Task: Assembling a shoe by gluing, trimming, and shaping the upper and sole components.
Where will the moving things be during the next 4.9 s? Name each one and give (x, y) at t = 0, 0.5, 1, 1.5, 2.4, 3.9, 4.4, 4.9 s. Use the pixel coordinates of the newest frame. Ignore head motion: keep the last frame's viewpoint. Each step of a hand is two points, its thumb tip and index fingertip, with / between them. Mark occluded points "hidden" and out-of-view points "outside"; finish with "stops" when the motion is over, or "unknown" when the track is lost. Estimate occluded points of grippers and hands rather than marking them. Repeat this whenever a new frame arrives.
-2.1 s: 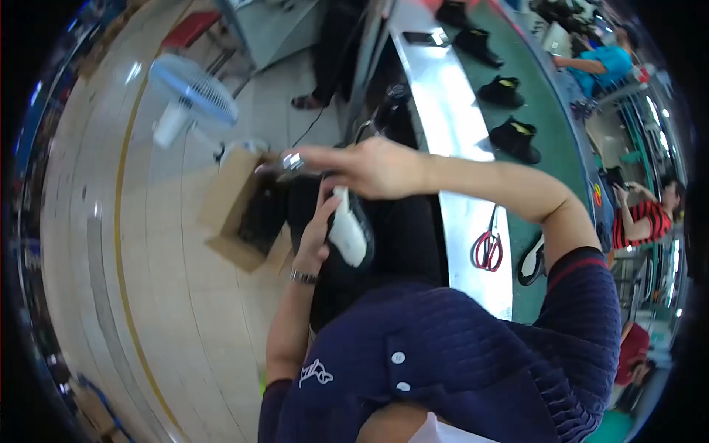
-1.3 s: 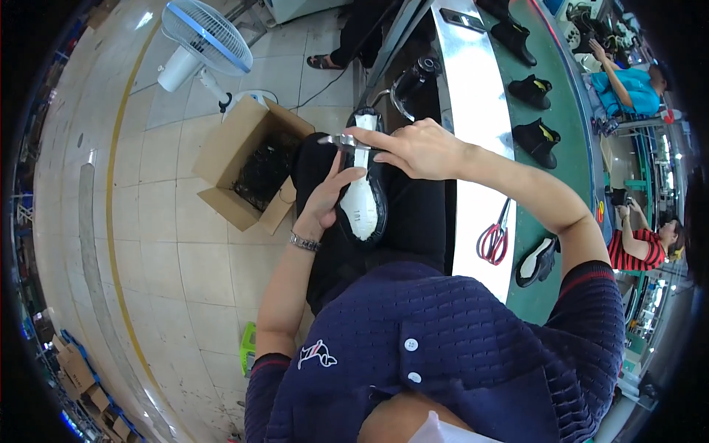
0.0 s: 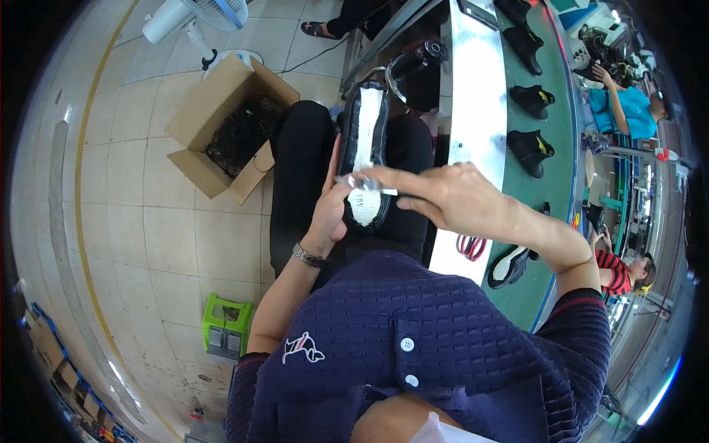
black leather ankle boot with white insole: (364, 155) (361, 155) (359, 154) (362, 153) (360, 151) (382, 198) (376, 198) (376, 201)
green-handled lasting pliers: (382, 188) (367, 158) (385, 189) (363, 196) (346, 224) (408, 243) (399, 239) (402, 234)
left hand: (357, 177)/(343, 144) (359, 187)/(342, 143) (316, 172)/(359, 168) (341, 184)/(332, 154) (362, 226)/(335, 161) (397, 168)/(384, 166) (390, 163)/(381, 168) (383, 163)/(377, 171)
right hand: (401, 205)/(365, 168) (383, 178)/(350, 139) (422, 184)/(366, 184) (410, 208)/(349, 179) (383, 221)/(335, 199) (406, 228)/(410, 263) (392, 232)/(407, 265) (397, 219)/(414, 253)

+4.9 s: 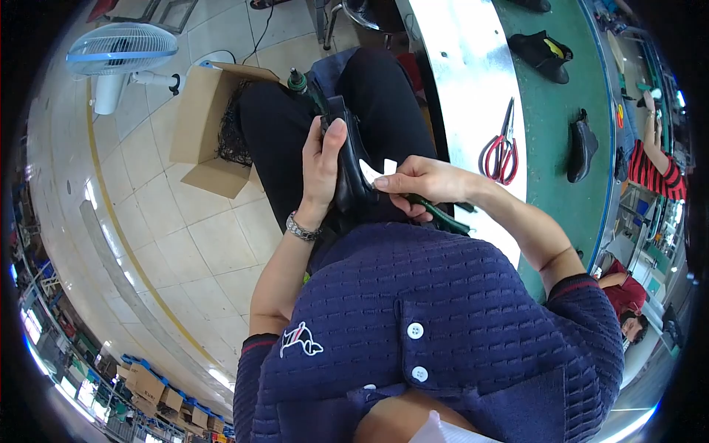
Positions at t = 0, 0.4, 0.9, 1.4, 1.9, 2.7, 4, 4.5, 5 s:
black leather ankle boot with white insole: (350, 164) (350, 158) (364, 154) (377, 155) (328, 152) (581, 170) (575, 170) stops
black leather ankle boot with white insole: (541, 55) (541, 55) (541, 55) (541, 55) (541, 55) (541, 55) (351, 122) (280, 143) (321, 129)
green-handled lasting pliers: (397, 187) (387, 174) (450, 97) (466, 105) (466, 105) (466, 105) (466, 105) (462, 100) (393, 71)
thin black tie strap: hidden hidden hidden hidden hidden hidden hidden (248, 130) (287, 93)
left hand: (338, 121)/(343, 130) (333, 115)/(340, 122) (344, 121)/(346, 120) (361, 123)/(343, 100) (262, 73)/(366, 65) (364, 58)/(395, 68) (369, 175)/(343, 93) (253, 137)/(258, 125) (290, 97)/(282, 82)
right hand: (375, 178)/(411, 209) (378, 180)/(418, 184) (443, 97)/(442, 81) (343, 112)/(355, 93) (407, 180)/(378, 129) (567, 180)/(579, 184) (444, 62)/(434, 56) (467, 123)/(478, 104) (402, 99)/(378, 72)

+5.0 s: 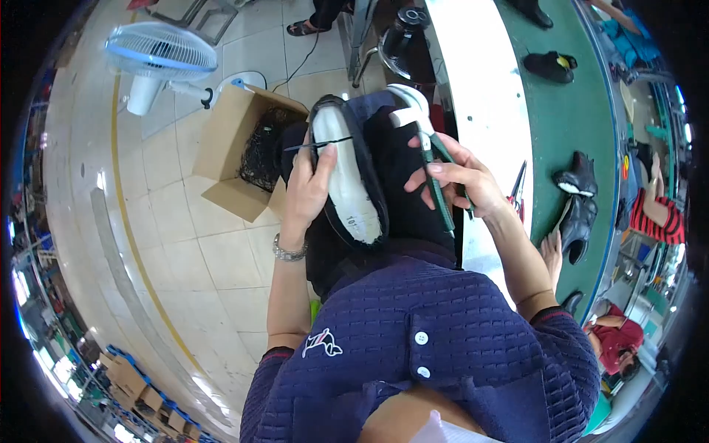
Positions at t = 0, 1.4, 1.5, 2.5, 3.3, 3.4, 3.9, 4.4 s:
black leather ankle boot with white insole: (347, 174) (384, 171) (384, 171) (364, 168) (343, 174) stops
green-handled lasting pliers: (427, 144) (358, 116) (360, 120) (468, 110) (481, 138) stops
red-handled scissors: (516, 197) (516, 197) (516, 197) (516, 197) (463, 194) (429, 216) (394, 211) (449, 188)
thin black tie strap: (327, 143) (351, 145) (351, 145) (336, 146) (322, 146) (327, 146) (333, 143) (196, 152)
left hand: (331, 148)/(321, 130) (329, 149)/(329, 118) (331, 147)/(331, 118) (317, 132)/(317, 106) (318, 155)/(301, 125) (332, 157)/(315, 130) (319, 151)/(317, 148) (194, 168)/(188, 154)
right hand: (431, 170)/(412, 138) (376, 135)/(359, 90) (379, 140)/(363, 99) (463, 134)/(478, 102) (462, 229)/(451, 204) (442, 249)/(413, 229) (385, 210)/(400, 241) (432, 204)/(442, 200)

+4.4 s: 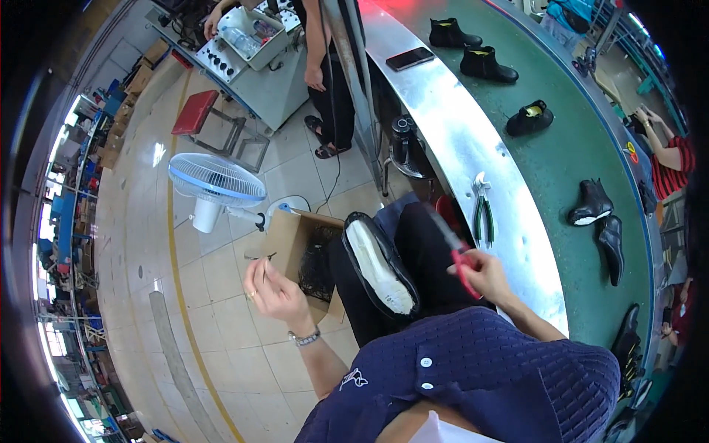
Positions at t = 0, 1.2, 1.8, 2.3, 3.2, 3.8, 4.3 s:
black leather ankle boot with white insole: (380, 266) (390, 190) (395, 198) (396, 196) (398, 197) (396, 200) (400, 195)
green-handled lasting pliers: (482, 205) (468, 185) (427, 190) (417, 168) (427, 168) (415, 178) (422, 206)
red-handled scissors: (456, 253) (526, 254) stops
left hand: (266, 267)/(260, 259) (382, 159)/(371, 169) (409, 214)/(389, 180) (410, 211)/(393, 184) (411, 211)/(394, 185) (412, 211)/(395, 187) (380, 195)/(372, 176)
right hand: (452, 271)/(462, 266) (460, 190)/(460, 170) (427, 206)/(417, 179) (417, 182)/(401, 152) (427, 176)/(417, 149) (429, 191)/(409, 162) (419, 214)/(406, 197)

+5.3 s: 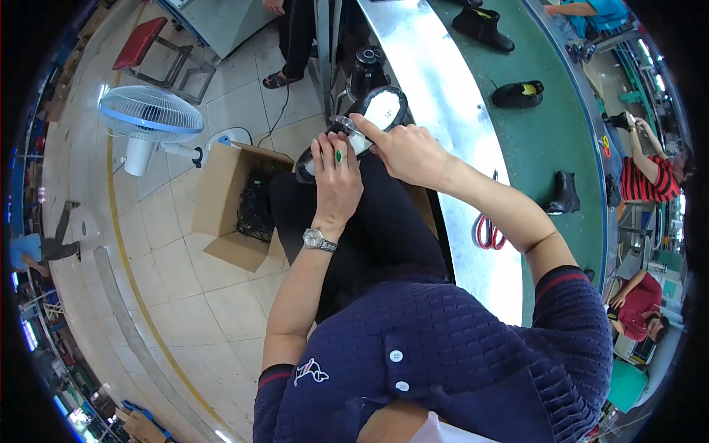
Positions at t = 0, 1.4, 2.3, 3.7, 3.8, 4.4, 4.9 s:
black leather ankle boot with white insole: (354, 133) (324, 211) (332, 210) stops
green-handled lasting pliers: (361, 134) (381, 194) (350, 222) (325, 205) (320, 215) (354, 235) (327, 221)
left hand: (349, 161)/(340, 134) (318, 220)/(300, 214) (307, 205)/(317, 187) (338, 224)/(316, 186) (335, 230)/(317, 192) (311, 228)/(315, 199) (341, 235)/(309, 199)
right hand: (377, 145)/(355, 110) (390, 211)/(370, 177) (365, 234)/(333, 213) (343, 211)/(304, 193) (341, 222)/(298, 203) (386, 218)/(334, 244) (358, 214)/(300, 216)

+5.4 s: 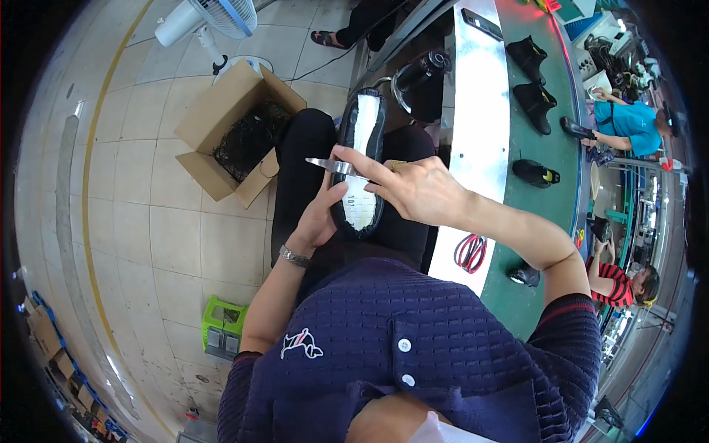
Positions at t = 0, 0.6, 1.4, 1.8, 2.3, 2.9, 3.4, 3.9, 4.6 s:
black leather ankle boot with white insole: (360, 163) (359, 157) (371, 158) (382, 200) (376, 203) (374, 206) (369, 198) (370, 208) (371, 191)
green-handled lasting pliers: (357, 172) (350, 213) (460, 190) (416, 241) (409, 247) (395, 244) (401, 237) (398, 238) (443, 208)
left hand: (344, 186)/(337, 155) (350, 221)/(342, 173) (378, 202)/(358, 130) (374, 219)/(374, 151) (389, 173)/(379, 171) (389, 180)/(378, 179) (380, 168)/(373, 172) (386, 182)/(376, 184) (365, 154)/(363, 170)
right hand: (371, 188)/(341, 147) (383, 219)/(336, 197) (457, 189)/(449, 185) (408, 229)/(398, 244) (396, 233)/(404, 265) (380, 245)/(405, 269) (387, 226)/(406, 262) (384, 238)/(423, 263) (427, 198)/(432, 218)

